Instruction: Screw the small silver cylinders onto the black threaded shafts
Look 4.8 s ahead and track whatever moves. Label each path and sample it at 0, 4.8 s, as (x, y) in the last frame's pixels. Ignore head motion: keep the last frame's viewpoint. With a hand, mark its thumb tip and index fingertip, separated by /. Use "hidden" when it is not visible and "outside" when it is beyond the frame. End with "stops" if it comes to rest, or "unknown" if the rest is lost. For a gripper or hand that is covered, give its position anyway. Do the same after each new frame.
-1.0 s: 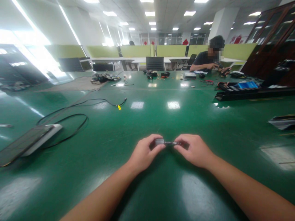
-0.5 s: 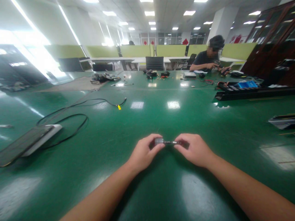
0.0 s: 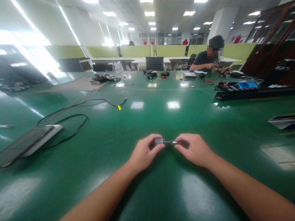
small silver cylinder: (176, 143) (177, 136)
left hand: (163, 146)/(163, 139) (169, 146)/(170, 136)

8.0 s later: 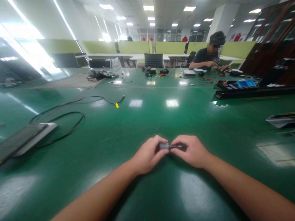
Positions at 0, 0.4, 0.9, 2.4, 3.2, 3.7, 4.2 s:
black threaded shaft with grey roller: (165, 146) (165, 146) (165, 145) (163, 143) (163, 141) (161, 141) (161, 140)
left hand: (167, 151)/(167, 144) (167, 151)/(167, 144) (166, 150)/(166, 143) (164, 147)/(164, 141) (162, 144)/(163, 140) (160, 142)/(161, 139) (160, 142)/(161, 139)
right hand: (172, 150)/(171, 148) (172, 150)/(171, 148) (173, 149)/(171, 147) (174, 147)/(173, 146) (175, 147)/(174, 145) stops

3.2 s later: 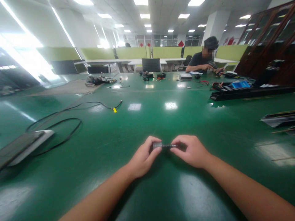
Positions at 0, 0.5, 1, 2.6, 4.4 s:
black threaded shaft with grey roller: (159, 145) (157, 145) (157, 144) (30, 193) (93, 157)
small silver cylinder: (174, 145) (173, 145) (173, 145) (166, 154) hidden
left hand: (159, 148)/(161, 144) (158, 146)/(159, 143) (157, 145)/(159, 143) (126, 173)/(129, 157) (111, 155)/(107, 147)
right hand: (173, 150)/(172, 148) (173, 149)/(172, 147) (174, 148)/(173, 147) (168, 157)/(164, 157) (168, 166)/(162, 157)

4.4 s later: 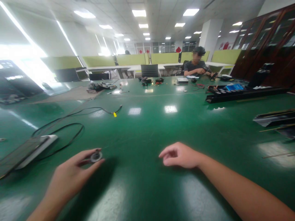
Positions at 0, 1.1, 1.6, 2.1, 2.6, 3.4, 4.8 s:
black threaded shaft with grey roller: (95, 157) (153, 154) stops
left hand: (111, 156)/(107, 149) (157, 161)/(159, 152) (159, 162)/(160, 153) (158, 161)/(159, 153) stops
right hand: (164, 165)/(159, 158) (163, 161)/(159, 154) (163, 159)/(160, 157) stops

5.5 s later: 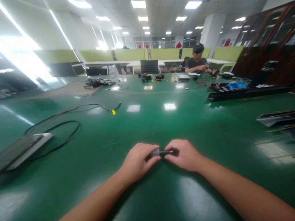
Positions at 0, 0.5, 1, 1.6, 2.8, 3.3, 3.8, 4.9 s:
black threaded shaft with grey roller: (157, 153) (157, 149) (155, 149) (155, 149) (154, 148) stops
right hand: (167, 156)/(166, 154) (166, 153)/(166, 152) (168, 153)/(167, 152) (169, 153)/(168, 152) stops

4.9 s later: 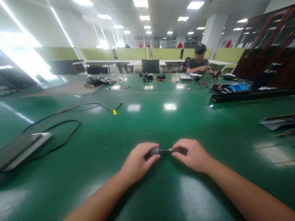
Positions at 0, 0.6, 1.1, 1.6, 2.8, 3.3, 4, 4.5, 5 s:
black threaded shaft with grey roller: (156, 151) (133, 139) (98, 157) (32, 191) (32, 191) (97, 168) (144, 151) (159, 154) (161, 157)
small silver cylinder: (175, 150) (176, 148) (172, 153) (168, 175) hidden hidden hidden (173, 150) (174, 156)
left hand: (158, 156)/(159, 147) (138, 142)/(136, 134) unknown
right hand: (174, 154)/(173, 153) (175, 151)/(173, 150) (171, 157)/(170, 154) (169, 183)/(164, 174) (169, 172)/(163, 168) (169, 173)/(163, 168) (169, 155)/(165, 147) (169, 160)/(166, 148) (169, 161)/(165, 157)

